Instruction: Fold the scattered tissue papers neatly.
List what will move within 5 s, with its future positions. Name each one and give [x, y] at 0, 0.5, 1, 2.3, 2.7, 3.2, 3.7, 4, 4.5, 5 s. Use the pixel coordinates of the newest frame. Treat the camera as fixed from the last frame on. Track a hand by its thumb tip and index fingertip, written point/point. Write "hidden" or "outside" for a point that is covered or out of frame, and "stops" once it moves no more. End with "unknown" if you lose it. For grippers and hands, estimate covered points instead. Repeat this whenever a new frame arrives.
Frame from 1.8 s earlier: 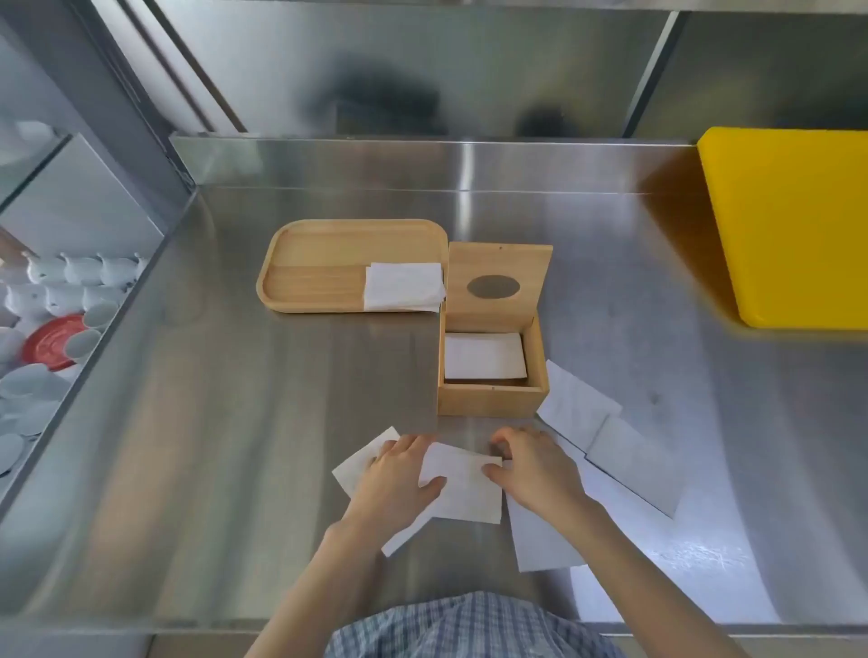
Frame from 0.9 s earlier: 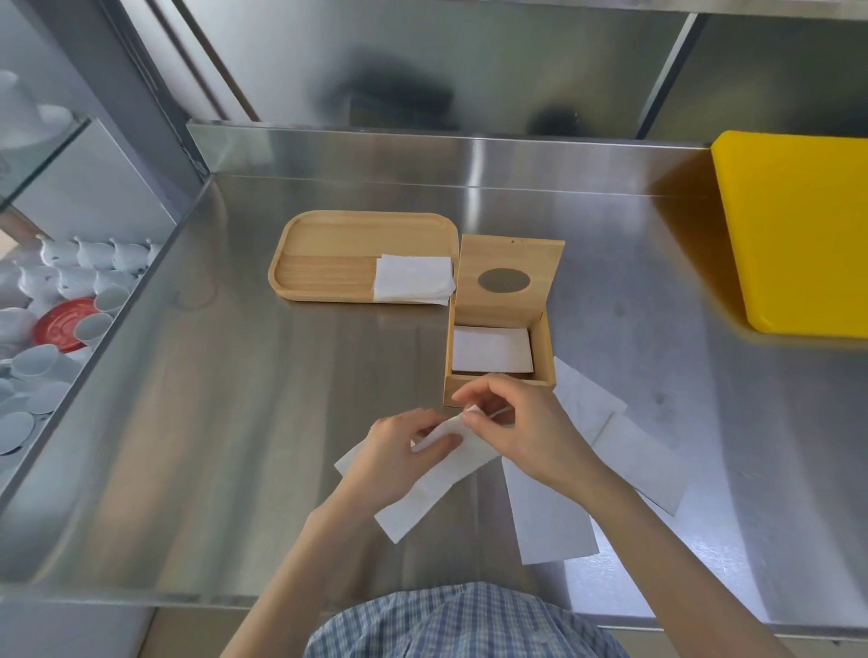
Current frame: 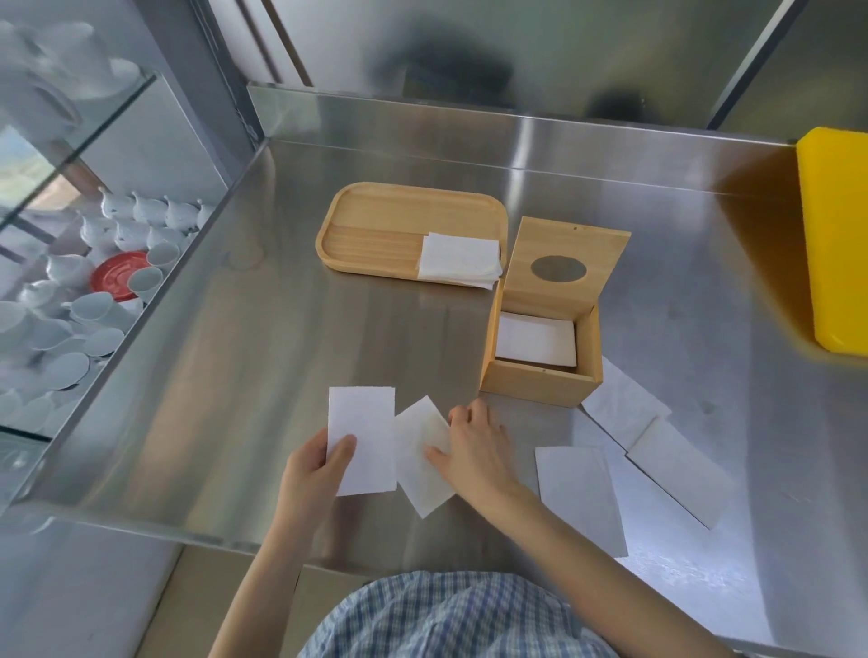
white folded tissue: [362, 440] [363, 438] [409, 433] hidden hidden hidden hidden hidden hidden hidden
white folded tissue: [427, 456] [428, 459] [486, 423] [556, 489] [605, 513] [581, 509] [562, 508] hidden hidden hidden
white folded tissue: [580, 499] [580, 499] [580, 499] [580, 499] [589, 502] [597, 479] [575, 488] [552, 480] [555, 481] [588, 472]
left hand: [358, 435]/[357, 450] [350, 435]/[357, 448] [415, 423]/[440, 417] [479, 448]/[499, 445] [500, 455]/[522, 450] [488, 462]/[507, 459] [503, 461]/[528, 456] [506, 458]/[538, 458] [524, 464]/[547, 462] [555, 457]/[581, 456]
right hand: [427, 436]/[451, 412] [437, 432]/[442, 408] [475, 402]/[468, 384] [584, 458]/[599, 436] [589, 470]/[610, 455] [604, 450]/[602, 441] [564, 451]/[555, 444] [550, 444]/[542, 431] [550, 445]/[547, 430] [659, 443]/[665, 427]

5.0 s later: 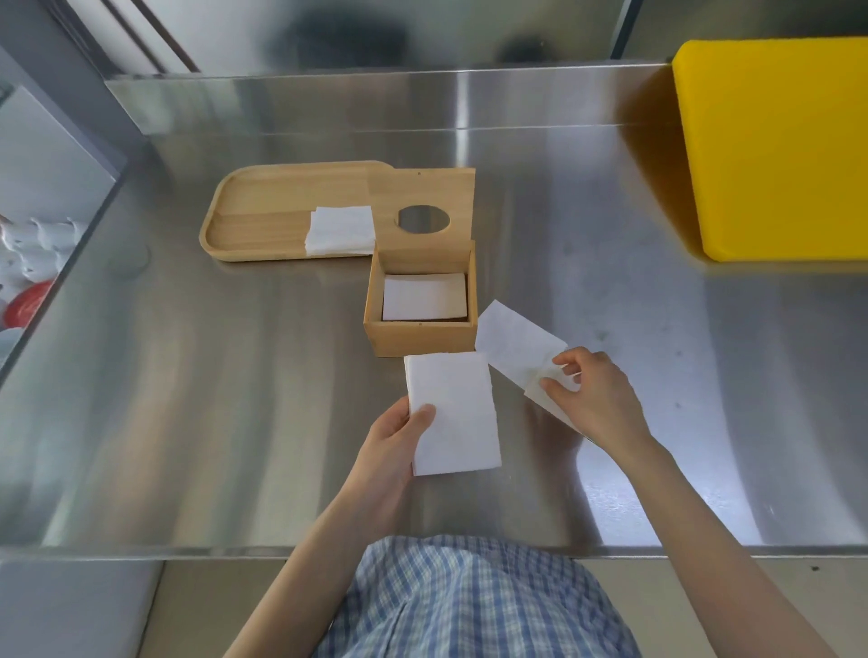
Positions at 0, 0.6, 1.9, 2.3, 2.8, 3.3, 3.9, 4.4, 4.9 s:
white folded tissue: [563, 396] [572, 402] [452, 420] [446, 425] [447, 413] [444, 410] [437, 411] [428, 432] hidden
white folded tissue: [518, 343] [518, 343] [518, 343] [518, 343] [518, 343] [510, 339] [516, 341] [446, 346] [428, 402]
left hand: [431, 406]/[454, 400] [441, 407]/[461, 401] [414, 400]/[445, 396] [429, 416]/[445, 403] [428, 405]/[443, 397] [423, 404]/[439, 395] [417, 406]/[435, 394] [410, 401]/[431, 386] [399, 395]/[426, 385]
right hand: [545, 376]/[553, 359] [556, 393]/[589, 372] [451, 393]/[451, 373] [452, 393]/[456, 379] [526, 338]/[530, 315] [523, 344]/[538, 330] [533, 345]/[537, 351] [464, 356]/[454, 335] [439, 404]/[436, 383]

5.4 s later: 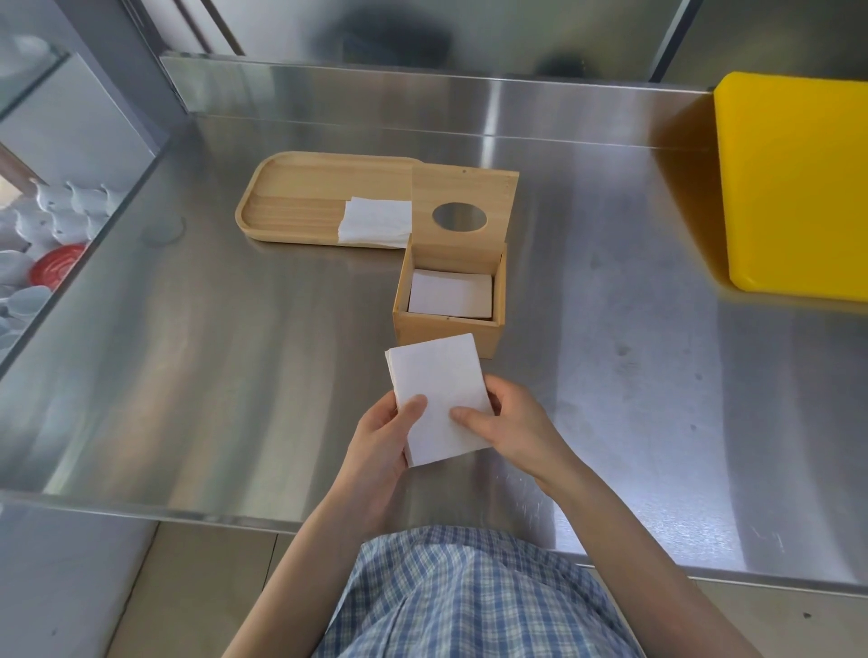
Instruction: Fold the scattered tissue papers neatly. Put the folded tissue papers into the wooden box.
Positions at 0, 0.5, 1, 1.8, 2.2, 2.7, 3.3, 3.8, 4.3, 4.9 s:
white folded tissue: [441, 399] [414, 365] [410, 348] [445, 277] [451, 276] [447, 288] [449, 292] [451, 294] [435, 292] [435, 292]
left hand: [424, 393]/[441, 383] [398, 367]/[421, 351] [379, 339]/[393, 333] [404, 278]/[400, 280] [419, 262]/[414, 263] [415, 282]/[422, 265] [430, 283]/[429, 282] [426, 303]/[426, 296] [413, 252]/[418, 240] [330, 217]/[328, 213]
right hand: [448, 400]/[449, 379] [442, 388]/[446, 375] [450, 368]/[445, 348] [487, 272]/[502, 259] [492, 268]/[485, 266] [481, 289]/[470, 271] [476, 287]/[466, 279] [474, 306]/[479, 314] [446, 268]/[440, 246] [353, 225]/[359, 213]

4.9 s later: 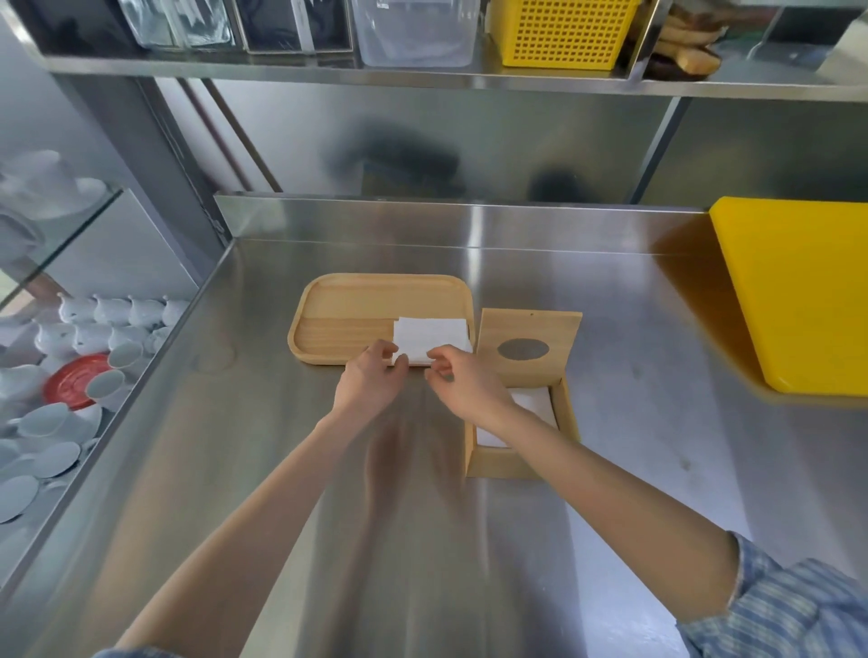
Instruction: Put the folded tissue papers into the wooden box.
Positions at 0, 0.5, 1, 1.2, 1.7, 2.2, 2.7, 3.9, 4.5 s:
stack of white tissues: [431, 339] [420, 337] [428, 342] [426, 342] [423, 335] [377, 295] [431, 332] [533, 409] [528, 419]
left hand: [400, 353]/[392, 344] [396, 332]/[382, 327] [409, 333]/[385, 335] [408, 338]/[389, 346] [407, 340]/[406, 343] [364, 300]/[372, 296] [408, 334]/[412, 308] [490, 391]/[485, 392] [495, 398]/[487, 387]
right hand: [428, 363]/[427, 347] [423, 329]/[440, 319] [450, 343]/[460, 332] [447, 349]/[458, 336] [440, 350]/[450, 336] [397, 299]/[407, 299] [463, 312]/[455, 325] [560, 389]/[567, 381] [558, 402]/[554, 390]

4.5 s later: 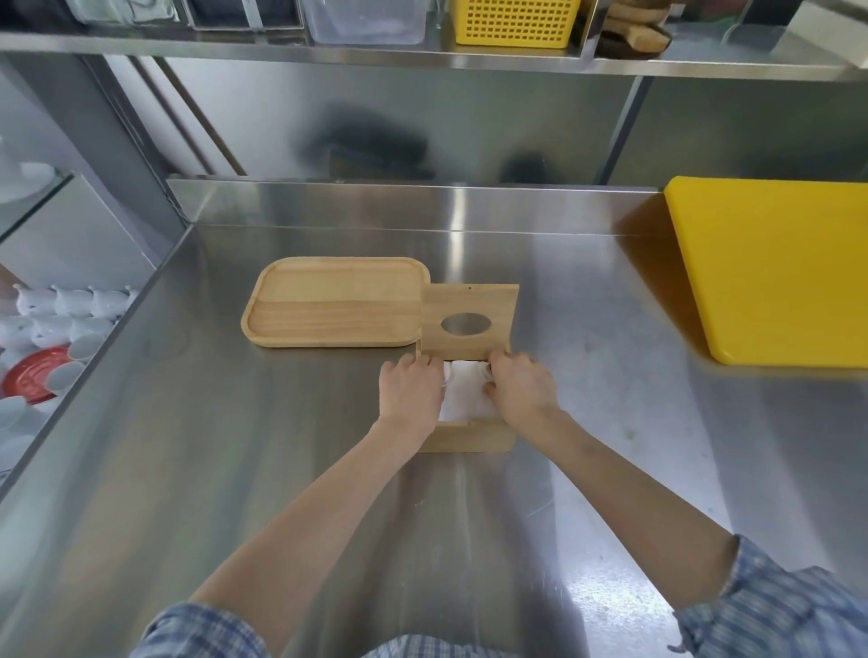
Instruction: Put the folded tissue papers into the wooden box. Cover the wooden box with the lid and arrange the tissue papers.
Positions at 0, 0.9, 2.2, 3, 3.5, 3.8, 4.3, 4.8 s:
wooden box lid with oval hole: [465, 323] [465, 323] [462, 322] [465, 360] [466, 376] stops
left hand: [439, 372]/[434, 362] [448, 390]/[433, 378] [425, 302]/[422, 279] [436, 374]/[437, 357] [426, 417]/[431, 397] [424, 423]/[430, 405] [430, 409]/[420, 374] [433, 382]/[406, 370]
right hand: [501, 375]/[499, 363] [499, 388]/[486, 375] [506, 297]/[497, 273] [514, 373]/[505, 363] [511, 413]/[500, 401] [509, 422]/[498, 410] [505, 417]/[495, 410] [472, 369]/[464, 364]

